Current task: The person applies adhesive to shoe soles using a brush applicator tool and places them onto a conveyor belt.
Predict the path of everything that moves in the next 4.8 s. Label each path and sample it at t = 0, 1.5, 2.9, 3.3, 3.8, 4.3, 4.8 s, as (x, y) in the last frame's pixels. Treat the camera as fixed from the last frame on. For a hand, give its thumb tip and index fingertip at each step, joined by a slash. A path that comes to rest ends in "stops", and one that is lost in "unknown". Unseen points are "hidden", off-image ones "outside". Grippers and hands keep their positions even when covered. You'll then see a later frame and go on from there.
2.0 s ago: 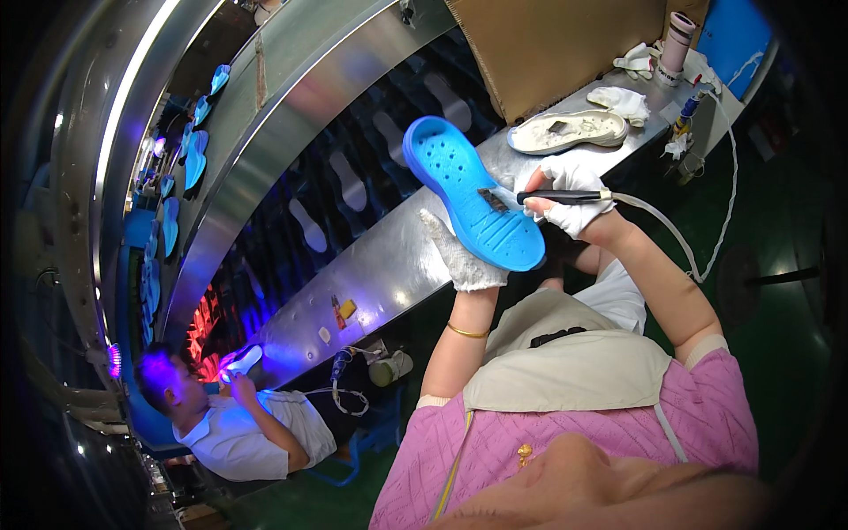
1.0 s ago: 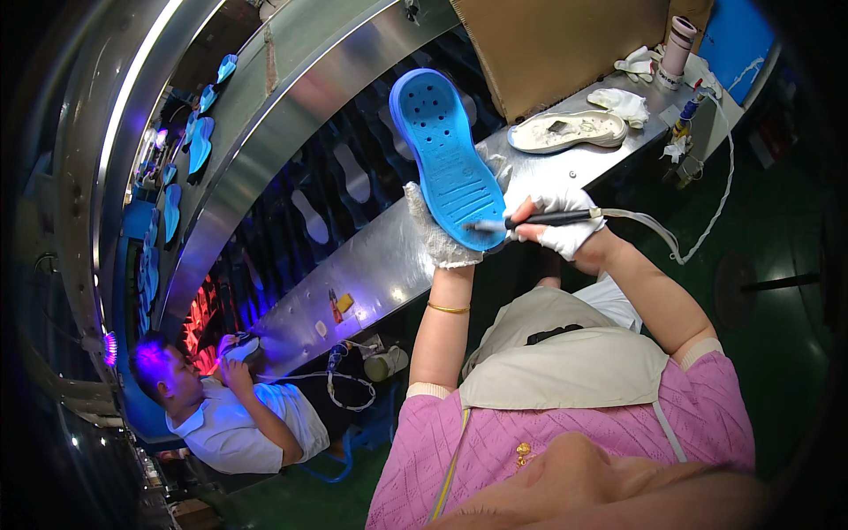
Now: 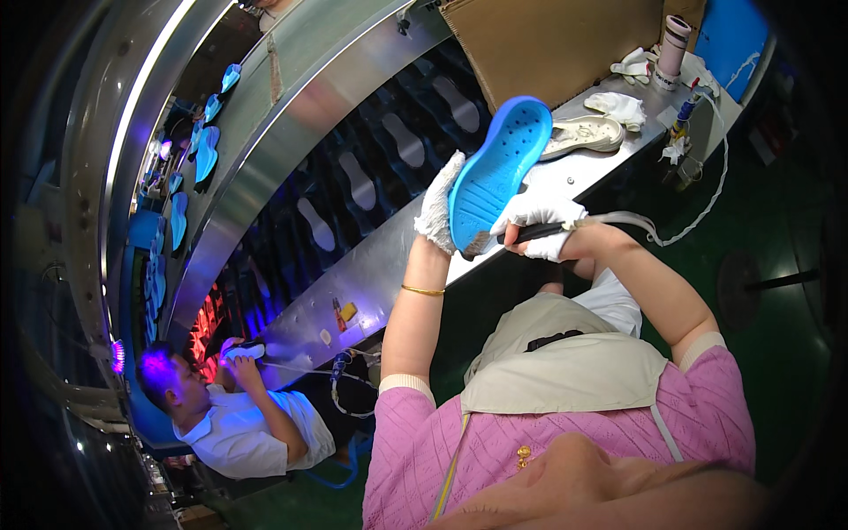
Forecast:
black brush applicator with hose: (533, 233) (539, 245) (590, 203) (571, 202) (561, 212) (567, 207) (570, 219)
blue shoe sole: (497, 172) (496, 205) outside outside stops
blue shoe sole: (207, 154) (207, 154) (207, 154) (207, 154) (213, 144) (190, 202) (461, 302)
left hand: (458, 155)/(495, 162) (453, 204)/(496, 193) (310, 35)/(325, 0) (253, 96)/(229, 81) (201, 176)/(200, 177) (139, 253)/(155, 232) (396, 249)/(458, 228)
right hand: (519, 255)/(512, 243) (528, 245)/(528, 238) (562, 204)/(568, 196) (550, 208)/(551, 199) (538, 220)/(540, 206) (546, 215)/(547, 200) (542, 228)/(547, 216)

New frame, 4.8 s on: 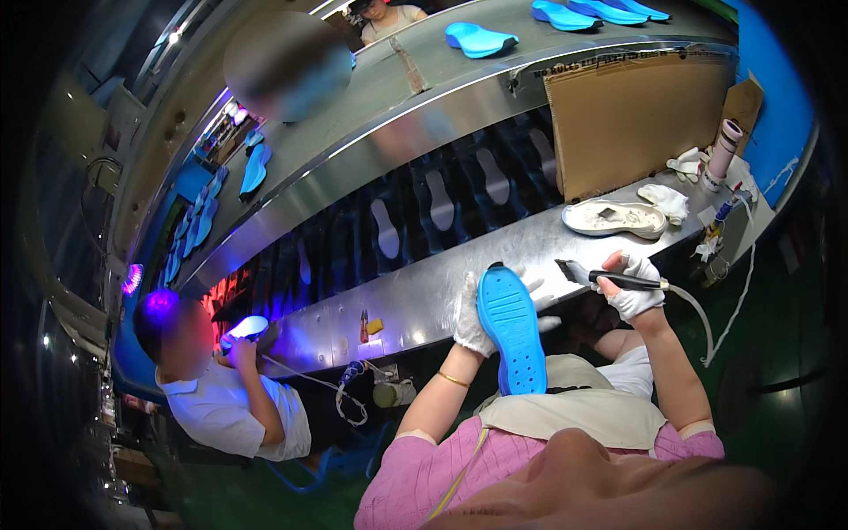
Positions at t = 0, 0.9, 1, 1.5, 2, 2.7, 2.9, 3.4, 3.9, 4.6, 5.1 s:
black brush applicator with hose: (617, 278) (556, 314) (559, 315) (580, 320) (574, 309) (573, 290) (570, 300) (566, 301) (576, 267) (593, 268) (576, 283)
blue shoe sole: (511, 329) (534, 306) (528, 315) (528, 336) (513, 274) (478, 242) (497, 231) (529, 242) (524, 245) (512, 266) (547, 295)
left hand: (466, 270)/(524, 267) (486, 274)/(527, 264) (480, 274)/(522, 265) (498, 297)/(530, 294) (466, 262)/(518, 242) (423, 254)/(484, 195) (439, 244)/(506, 193) (520, 198)/(546, 215) (527, 199)/(530, 211) (477, 263)/(505, 253) (517, 265)/(550, 262)
right hand: (594, 282)/(600, 273) (542, 309)/(545, 299) (538, 319)/(540, 308) (554, 327)/(556, 319) (553, 311)/(553, 303) (551, 304)/(552, 294) (552, 314)/(553, 304) (549, 311)/(543, 305) (558, 285)/(556, 279) (569, 273)/(574, 263) (563, 276)/(567, 266)

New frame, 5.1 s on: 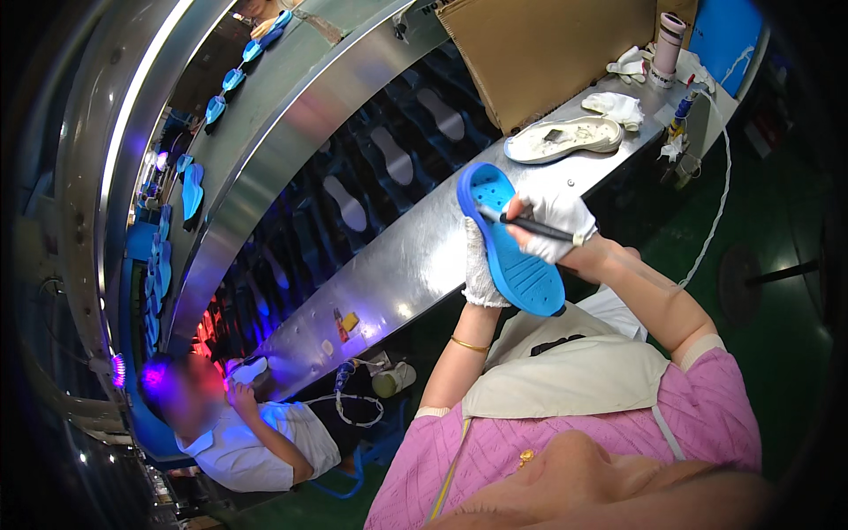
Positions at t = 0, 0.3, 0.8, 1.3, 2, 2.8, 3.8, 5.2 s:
black brush applicator with hose: (533, 227) (525, 241) (539, 235) (546, 227) (536, 243) (536, 227) (572, 143) (577, 207)
blue shoe sole: (506, 244) (491, 234) (468, 223) (454, 180) (451, 168) (509, 193) (503, 202) (291, 26)
left hand: (465, 221)/(502, 205) (444, 218)/(483, 195) (415, 218)/(454, 190) (411, 220)/(449, 180) (401, 199)/(453, 162) (463, 168)/(493, 181) (446, 191)/(511, 188) (275, 69)/(261, 57)
right hand: (516, 223)/(518, 211) (513, 243)/(513, 231) (515, 251)/(514, 244) (516, 246)/(515, 237) (516, 260)/(513, 253) (525, 253)/(518, 243) (541, 154)/(543, 150) (549, 215)/(550, 206)

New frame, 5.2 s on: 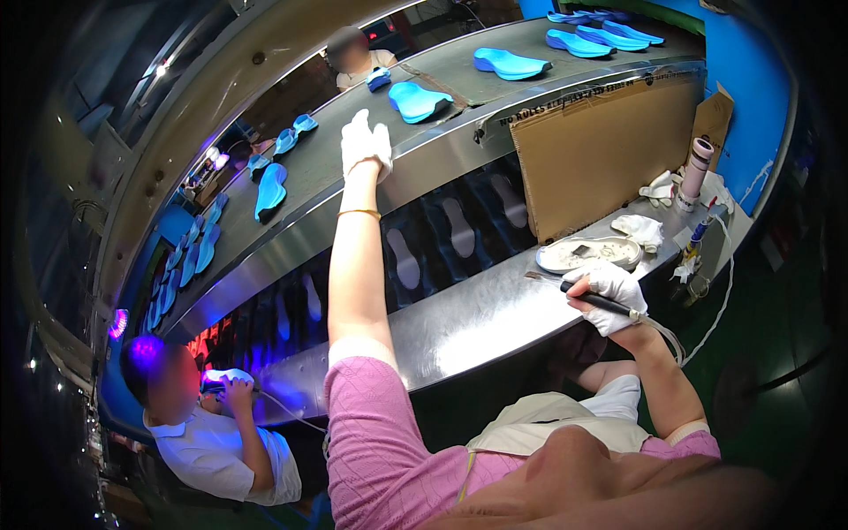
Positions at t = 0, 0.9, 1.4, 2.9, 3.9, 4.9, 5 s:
black brush applicator with hose: (594, 298) (590, 295) (583, 318) (562, 364) (544, 350) (549, 325) (551, 326)
blue shoe sole: (270, 189) (337, 258) (498, 378) (518, 356) (448, 296) (510, 295) (510, 299)
left hand: (379, 128)/(370, 113) (222, 259)/(260, 265) (456, 331)/(521, 330) (487, 343)/(530, 341) (409, 319)/(477, 272) (511, 267)/(519, 275) (510, 268)/(519, 277)
right hand: (571, 303)/(574, 294) (566, 301)/(570, 292) (558, 323)/(563, 317) (545, 369)/(548, 363) (524, 360)/(526, 352) (536, 342)/(535, 337) (541, 344)/(537, 338)

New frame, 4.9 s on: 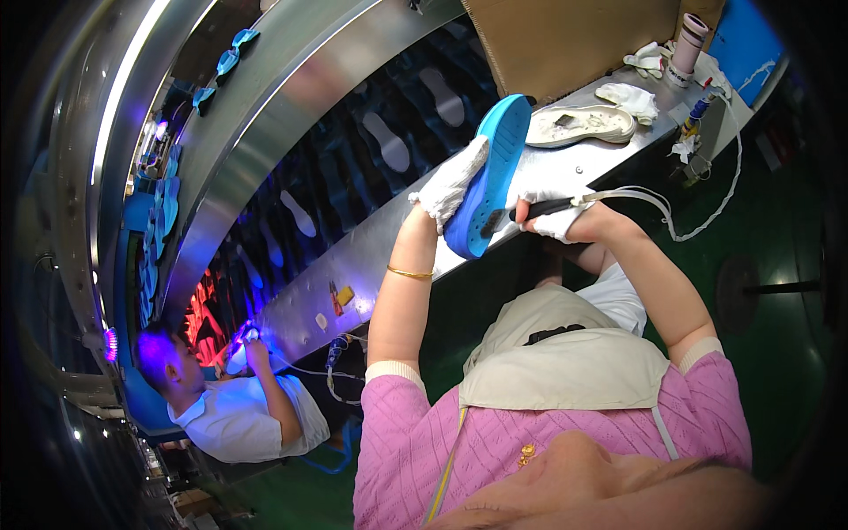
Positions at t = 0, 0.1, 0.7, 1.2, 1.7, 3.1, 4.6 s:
black brush applicator with hose: (541, 208) (544, 210) (562, 180) (545, 211) (539, 227) (553, 221) (546, 213)
blue shoe sole: (489, 176) (489, 180) (436, 179) (512, 224) (487, 208) (463, 157) (521, 171)
left hand: (485, 144)/(496, 152) (484, 144)/(497, 153) (384, 159)/(443, 146) (477, 199)/(516, 184) (442, 192)/(481, 175) (417, 188)/(461, 158) (476, 146)/(500, 161)
right hand: (528, 229)/(526, 224) (534, 231)/(529, 226) (538, 195)/(544, 180) (525, 214)/(523, 198) (523, 232)/(518, 212) (528, 234)/(527, 225) (534, 235)/(527, 227)

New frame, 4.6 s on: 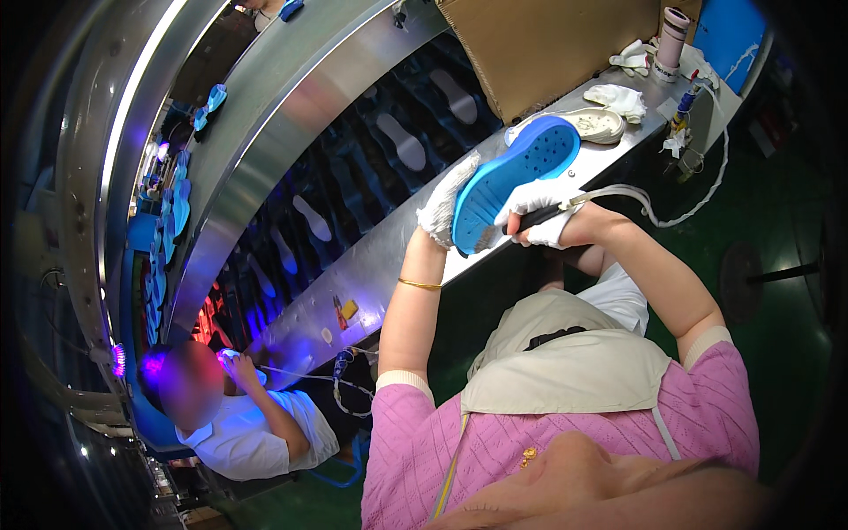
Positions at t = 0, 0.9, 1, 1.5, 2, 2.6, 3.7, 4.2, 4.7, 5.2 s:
black brush applicator with hose: (535, 219) (583, 129) (571, 142) (549, 172) (592, 184) (585, 186) (566, 202) (586, 215) (535, 205) (527, 258)
blue shoe sole: (511, 179) (506, 196) (505, 197) (478, 182) (381, 94) (323, 14) stops
blue shoe sole: (180, 208) (180, 208) (180, 208) (180, 208) (180, 208) (180, 208) (211, 217) (480, 290) (515, 257) (496, 257)
left hand: (466, 157)/(490, 170) (460, 182)/(522, 188) (462, 185)/(519, 187) (441, 183)/(485, 174) (314, 106)/(394, 71) (242, 114)/(228, 112) (143, 289)/(152, 255) (414, 242)/(484, 217) (444, 237)/(486, 205) (434, 234)/(485, 207)
right hand: (525, 240)/(517, 233) (556, 138)/(556, 133) (552, 146)/(553, 139) (542, 185)/(538, 179) (559, 185)/(562, 175) (554, 191)/(558, 182) (543, 216)/(542, 205) (560, 221)/(564, 208) (507, 213)/(513, 203) (509, 258)/(507, 244)

